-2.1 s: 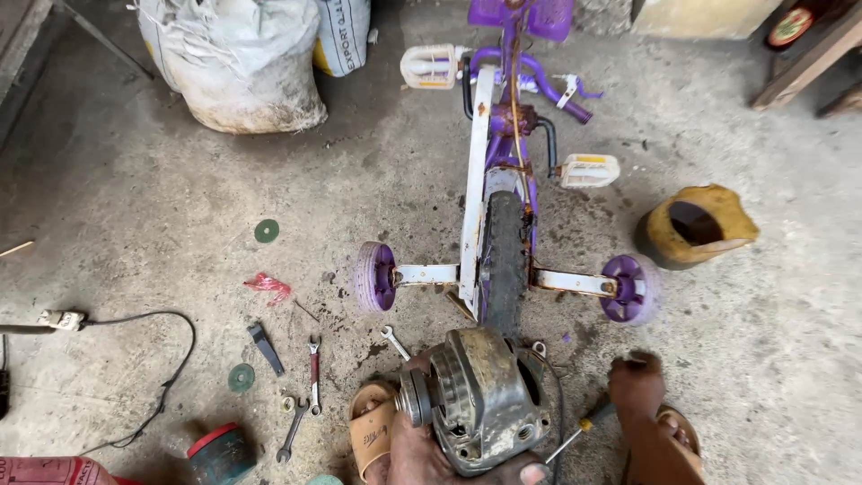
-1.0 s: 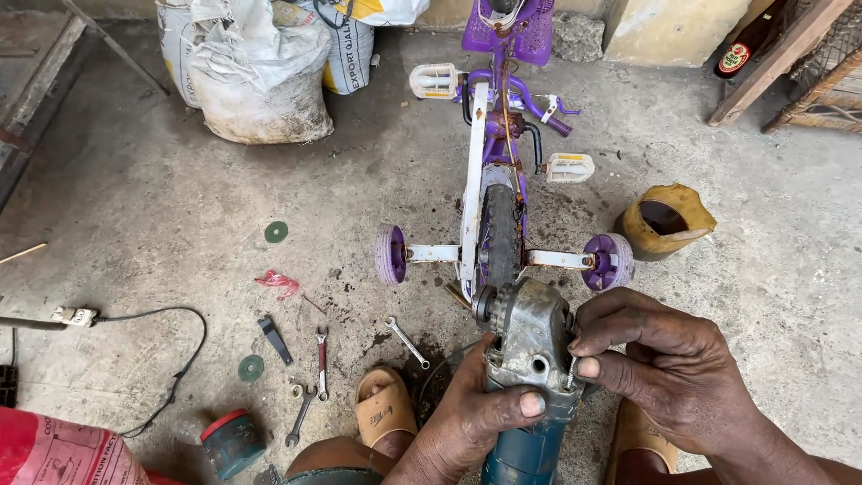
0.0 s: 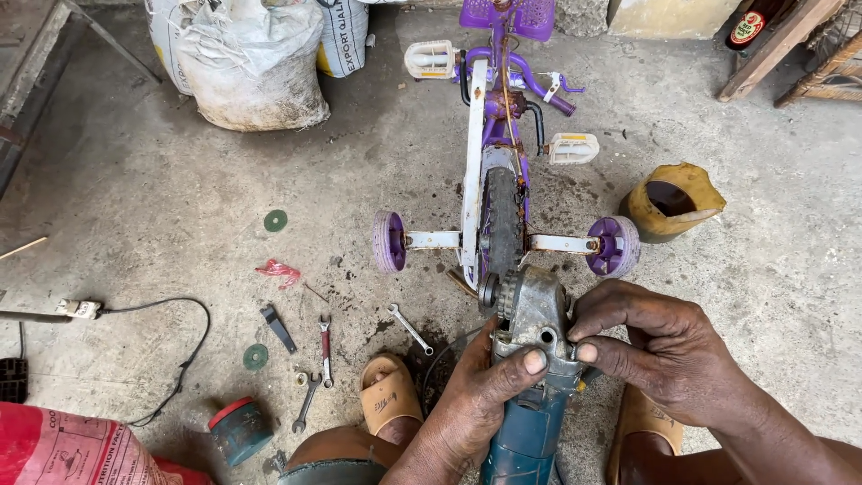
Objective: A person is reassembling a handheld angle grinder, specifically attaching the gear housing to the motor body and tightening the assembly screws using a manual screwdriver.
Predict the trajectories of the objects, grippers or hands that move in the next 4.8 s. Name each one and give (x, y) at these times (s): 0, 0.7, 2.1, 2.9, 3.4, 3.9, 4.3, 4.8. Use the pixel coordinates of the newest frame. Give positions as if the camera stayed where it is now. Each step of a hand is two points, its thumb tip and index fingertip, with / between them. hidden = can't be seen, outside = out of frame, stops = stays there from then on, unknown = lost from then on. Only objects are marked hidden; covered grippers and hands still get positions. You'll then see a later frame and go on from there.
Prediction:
blue angle grinder: (535, 370) (592, 430) (543, 392) (537, 395) (529, 384) (529, 389) (584, 425) (591, 437)
small metal screw: (571, 350) hidden (585, 374) (573, 373) (568, 363) hidden hidden hidden
left hand: (532, 355)/(496, 321) (597, 433)/(618, 389) (551, 383)/(538, 334) (562, 395)/(545, 336) (540, 383)/(482, 330) (544, 397)/(525, 336) (626, 450)/(586, 356) (621, 461)/(614, 373)
right hand: (583, 352)/(573, 339) (559, 366)/(539, 347) (600, 378)/(587, 360) (587, 376)/(571, 358) (592, 379)/(570, 358) (616, 366)/(581, 309) (555, 353)/(546, 362) (576, 378)/(552, 373)

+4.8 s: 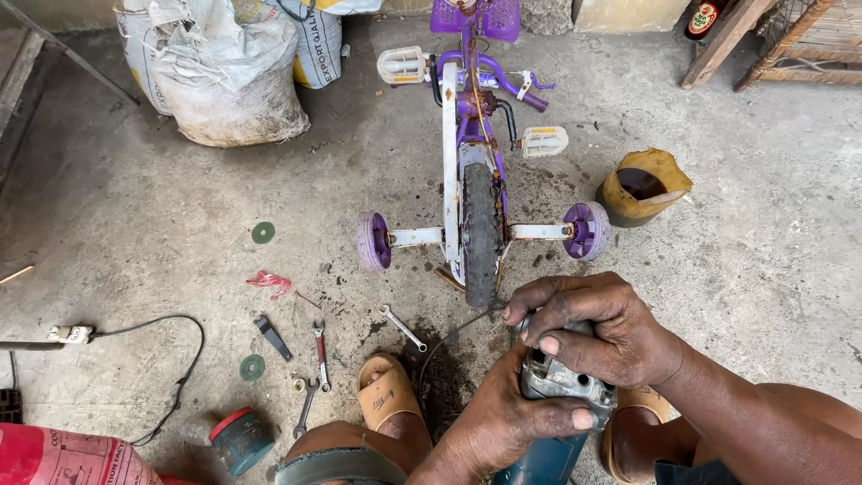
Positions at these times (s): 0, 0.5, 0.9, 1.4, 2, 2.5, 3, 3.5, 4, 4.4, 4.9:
blue angle grinder: (563, 393) (517, 362) (508, 356) (561, 375) (562, 381) (538, 359) (498, 346) (462, 302) (498, 357) (514, 381) (524, 379)
black and yellow screwdriver: (557, 370) (557, 370) (557, 370) (557, 370) (557, 370) (557, 370) (567, 364) (591, 353) (761, 177) hidden hidden
small metal screw: hidden hidden (546, 328) hidden hidden hidden hidden hidden hidden (540, 380) (555, 384)
left hand: (590, 412)/(585, 339) (530, 353)/(511, 298) (509, 338)/(476, 292) (605, 391)/(574, 331) (601, 404)/(575, 339) (580, 408)/(561, 327) (496, 331)/(486, 325) (446, 313)/(492, 292) (474, 342)/(529, 324) (501, 384)/(512, 318) (513, 384)/(508, 315)
right hand: (544, 340)/(525, 340) (565, 354)/(556, 333) (559, 334)/(543, 320) (534, 309)/(511, 295) (539, 321)/(517, 301) (601, 234)/(587, 237) (564, 356)/(582, 370) (607, 343)/(624, 355) (826, 127)/(810, 112) (736, 148)/(722, 136) (750, 150)/(741, 133)

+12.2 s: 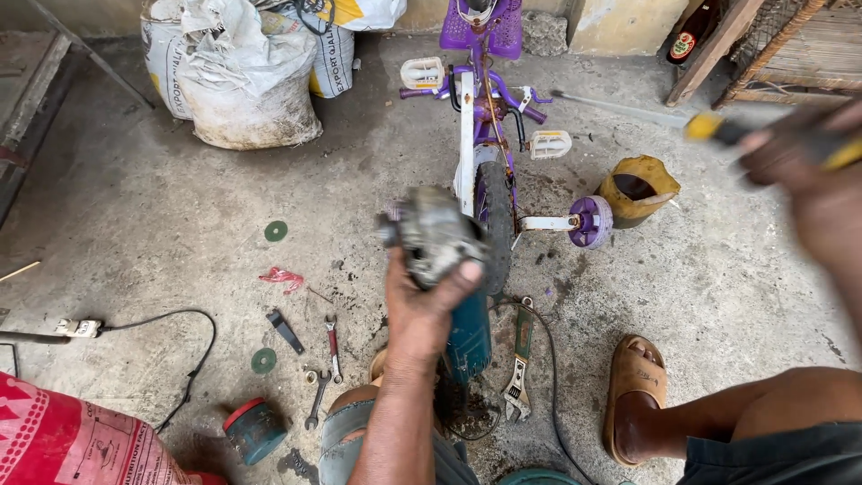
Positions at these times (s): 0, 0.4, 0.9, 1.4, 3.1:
blue angle grinder: (455, 280) (434, 271) (467, 280) (472, 291) hidden
black and yellow screwdriver: (700, 127) (591, 243) (555, 295) (551, 301) (588, 366)
left hand: (477, 271)/(431, 220) (453, 259)/(407, 217) (468, 254)/(415, 231) (445, 267)/(412, 250) unknown
right hand: (704, 147)/(722, 178) (601, 258)/(605, 246) (555, 336)/(544, 317) (541, 361)/(538, 320) (569, 357)/(588, 361)

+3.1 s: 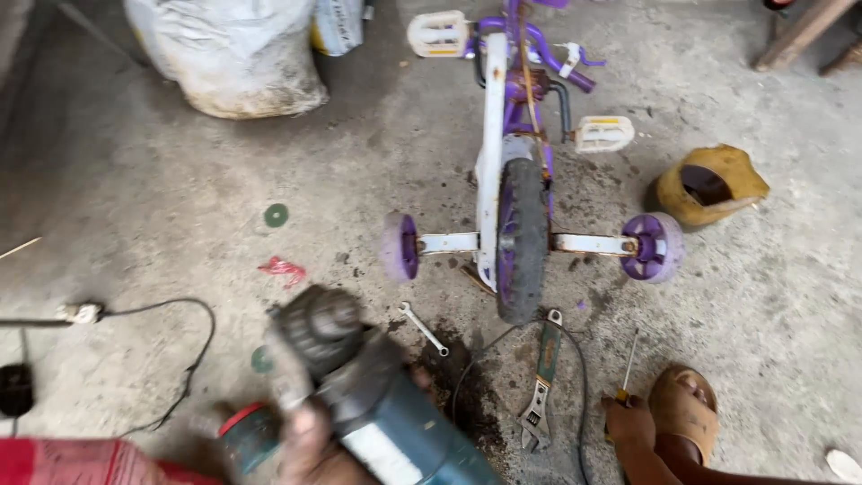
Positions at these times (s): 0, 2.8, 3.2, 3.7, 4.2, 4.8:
blue angle grinder: hidden (406, 397) (414, 473) outside outside outside
black and yellow screwdriver: (624, 392) (623, 422) stops
small metal screw: hidden hidden (597, 380) (480, 473) outside outside
right hand: (603, 392)/(625, 396) (599, 354)/(592, 332) (611, 395)/(604, 364) (501, 473)/(523, 461) outside outside

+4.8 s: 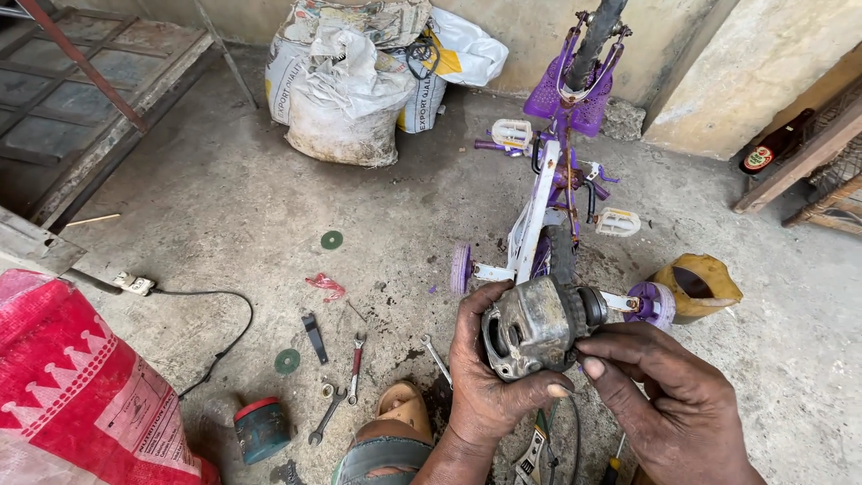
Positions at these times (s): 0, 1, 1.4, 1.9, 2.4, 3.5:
left hand: (556, 390)/(505, 289) (561, 385)/(510, 290) (557, 380)/(506, 288) (552, 375)/(504, 288) (551, 373)/(503, 287) (547, 363)/(503, 285)
right hand: (588, 367)/(581, 348) (577, 361)/(581, 354) (577, 360)/(580, 346) (570, 358)/(569, 344) (570, 355)/(575, 338) (568, 348)/(561, 337)

